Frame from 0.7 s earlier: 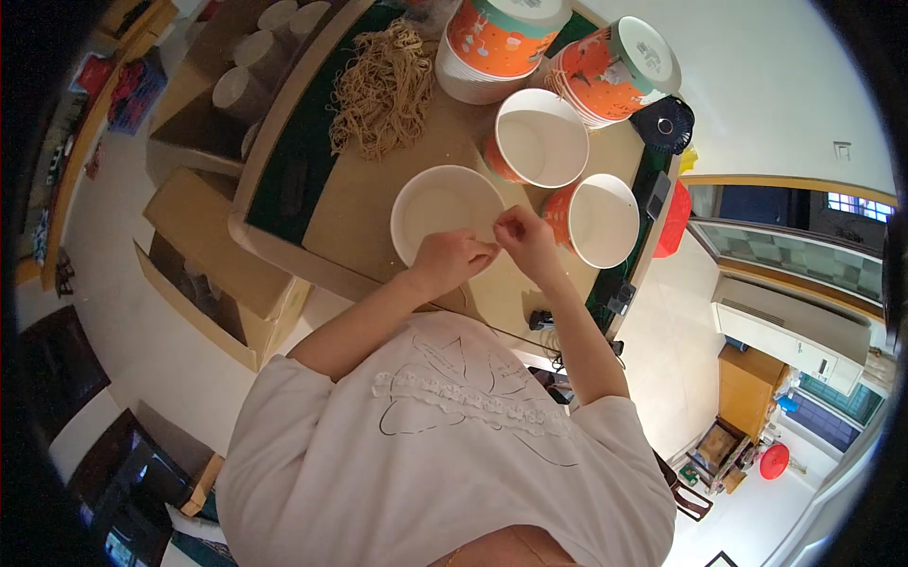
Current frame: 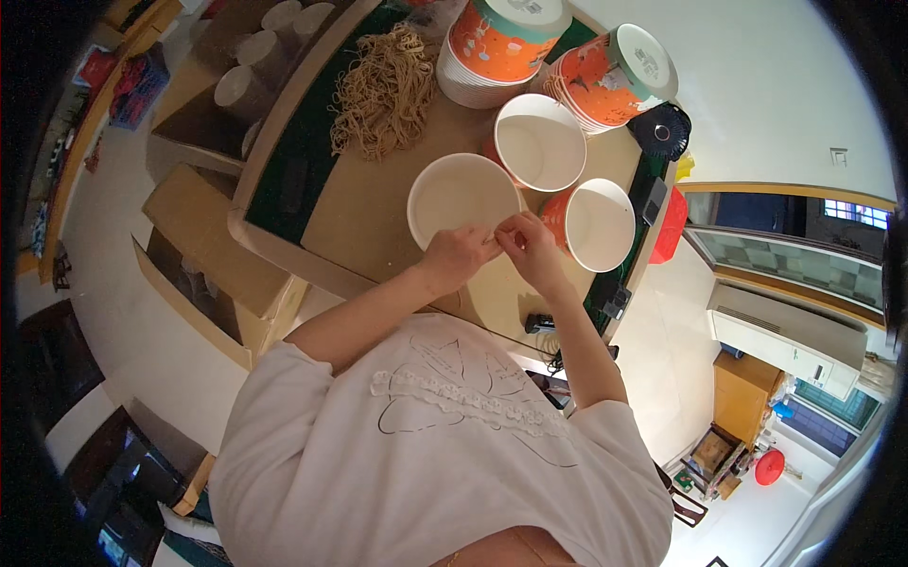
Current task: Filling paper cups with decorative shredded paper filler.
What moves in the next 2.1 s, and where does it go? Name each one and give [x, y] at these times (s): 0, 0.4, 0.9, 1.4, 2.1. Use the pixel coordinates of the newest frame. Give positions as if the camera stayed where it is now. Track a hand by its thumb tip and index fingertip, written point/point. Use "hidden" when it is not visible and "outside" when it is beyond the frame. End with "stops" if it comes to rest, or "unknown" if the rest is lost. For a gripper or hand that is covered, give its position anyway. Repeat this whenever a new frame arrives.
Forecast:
left hand: [492, 250]/[494, 245] [499, 238]/[495, 234] [494, 225]/[493, 237] [491, 238]/[492, 237] [492, 237]/[494, 240]

